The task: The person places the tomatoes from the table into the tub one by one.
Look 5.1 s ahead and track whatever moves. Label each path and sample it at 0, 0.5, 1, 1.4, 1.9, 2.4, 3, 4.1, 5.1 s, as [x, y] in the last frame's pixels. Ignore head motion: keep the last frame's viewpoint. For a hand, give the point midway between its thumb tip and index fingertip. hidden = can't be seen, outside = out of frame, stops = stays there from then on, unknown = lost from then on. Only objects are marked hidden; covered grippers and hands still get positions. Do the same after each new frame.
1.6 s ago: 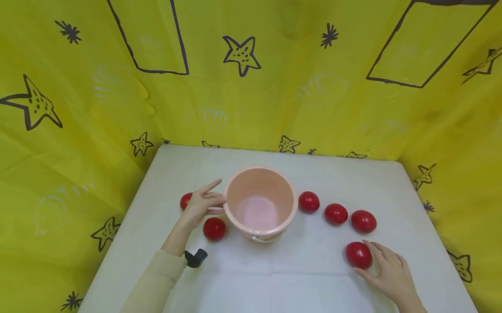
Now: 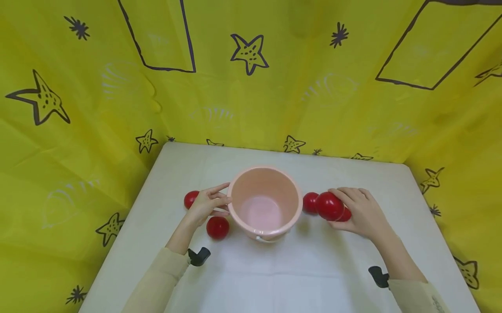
red tomato: [330, 206] [292, 186] [260, 192] [252, 196] [252, 202] [255, 203] [258, 200] stops
right hand: [335, 209] [296, 189] [264, 194] [254, 198] [254, 204] [258, 205] [256, 199] [349, 191] [374, 227]

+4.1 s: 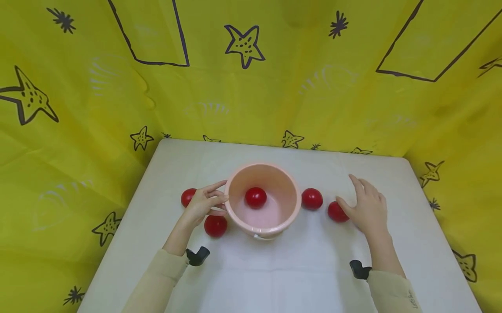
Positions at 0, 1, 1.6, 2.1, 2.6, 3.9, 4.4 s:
red tomato: [368, 219] [368, 219] [371, 216] [350, 189] [302, 174] [246, 207] [245, 210]
right hand: [349, 188] [373, 222] [376, 218] [356, 191] [308, 176] [248, 209] [249, 210]

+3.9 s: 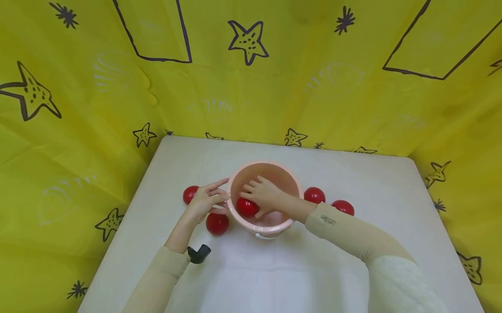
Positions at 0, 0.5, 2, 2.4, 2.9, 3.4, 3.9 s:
right hand: [250, 207] [251, 209] [299, 170] [334, 189] [345, 210] [347, 213] [351, 206]

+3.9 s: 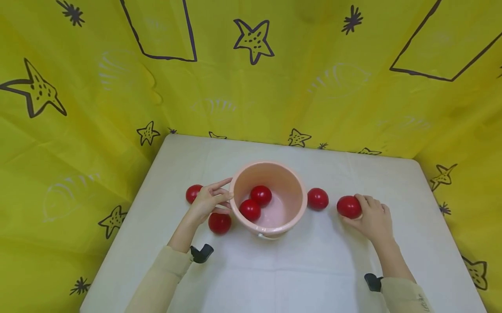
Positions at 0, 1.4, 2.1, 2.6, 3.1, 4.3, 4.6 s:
red tomato: [349, 207] [268, 196] [271, 208] [272, 211] [274, 214] stops
right hand: [355, 207] [272, 199] [274, 210] [275, 212] [275, 212] [324, 193] [322, 201]

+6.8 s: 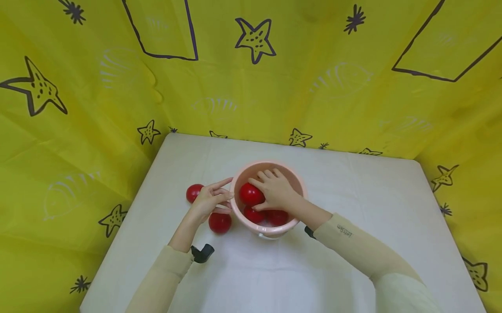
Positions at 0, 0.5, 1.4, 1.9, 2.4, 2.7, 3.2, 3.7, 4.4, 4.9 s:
red tomato: [194, 193] [194, 193] [194, 193] [194, 193] [194, 193] [194, 193] [194, 193] [198, 195] [198, 187] [226, 166]
left hand: [236, 187] [237, 187] [236, 187] [236, 187] [237, 187] [235, 186] [208, 183] [200, 195] [200, 188] [228, 166]
right hand: [254, 195] [255, 198] [290, 168] [311, 191] [306, 197] stops

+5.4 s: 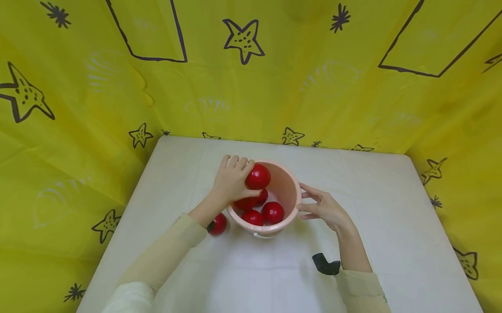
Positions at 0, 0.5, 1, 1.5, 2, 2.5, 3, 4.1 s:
red tomato: [258, 177] [273, 188] stops
red tomato: [217, 224] [217, 224] [217, 224] [217, 224] [217, 224] [217, 224] [217, 224] [209, 212]
left hand: [260, 177] [277, 190] [276, 193] [279, 192] [270, 178] [230, 190] [221, 218] [214, 214]

